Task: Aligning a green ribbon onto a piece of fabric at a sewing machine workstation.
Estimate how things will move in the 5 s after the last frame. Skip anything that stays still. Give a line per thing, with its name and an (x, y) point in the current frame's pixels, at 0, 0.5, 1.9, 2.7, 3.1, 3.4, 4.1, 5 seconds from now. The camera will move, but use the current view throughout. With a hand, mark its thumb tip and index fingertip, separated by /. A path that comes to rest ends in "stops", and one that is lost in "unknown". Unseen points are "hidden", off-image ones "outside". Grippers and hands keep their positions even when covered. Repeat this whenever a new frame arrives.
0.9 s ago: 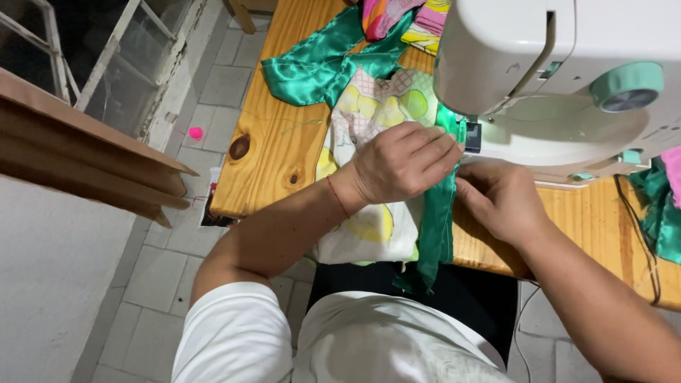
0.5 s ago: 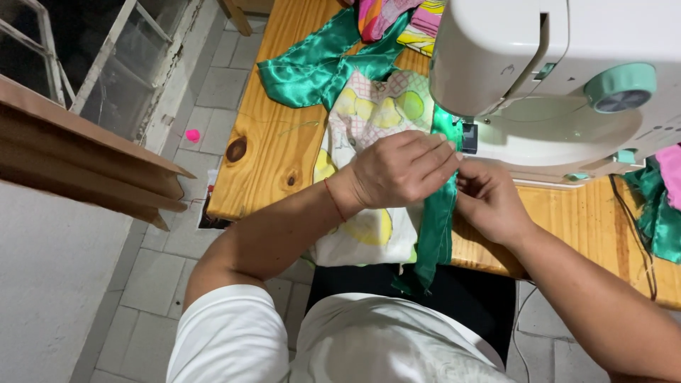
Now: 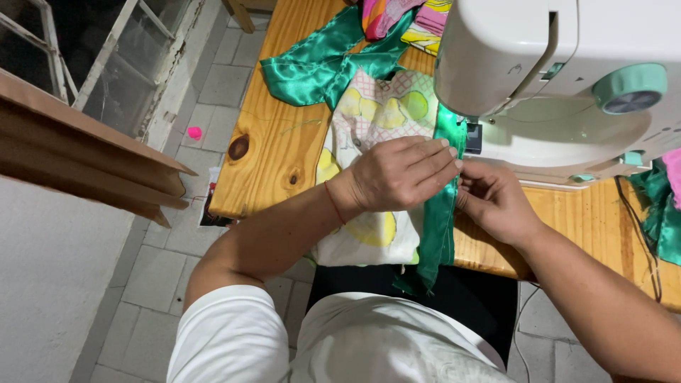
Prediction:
green satin ribbon: (441, 204) (442, 203) (442, 200) (442, 198) (443, 198) (443, 196) (442, 193) (441, 190)
left hand: (452, 169)/(460, 163) (455, 169)/(463, 163) (414, 197)/(463, 131) (421, 196)/(468, 131) (421, 188)/(460, 131) (421, 188)/(461, 133) (416, 184)/(462, 132) (414, 179)/(461, 131)
right hand: (444, 193)/(440, 182) (446, 194)/(438, 180) (439, 190)/(440, 203) (439, 188)/(438, 198) (448, 191)/(441, 203) (448, 190)/(447, 206) (446, 189)/(439, 203) (447, 187)/(452, 207)

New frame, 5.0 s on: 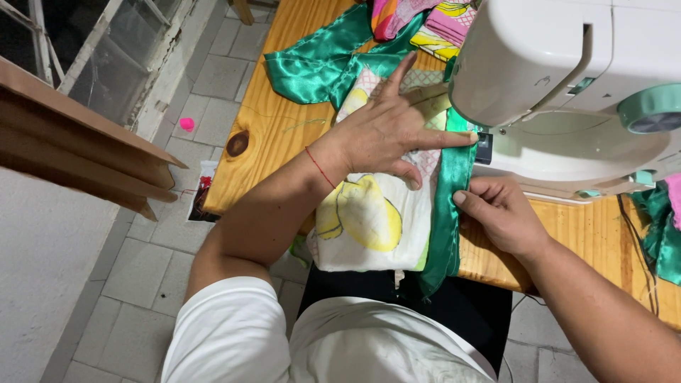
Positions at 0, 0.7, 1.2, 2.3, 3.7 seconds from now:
left hand: (420, 186)/(472, 140) (417, 188)/(472, 139) (459, 182)/(479, 163) (474, 189)/(465, 185) (466, 241)/(467, 236)
right hand: (454, 197)/(458, 217) (453, 197)/(450, 217) (458, 196)/(460, 214) (451, 188)/(454, 199) (460, 186)/(489, 211)

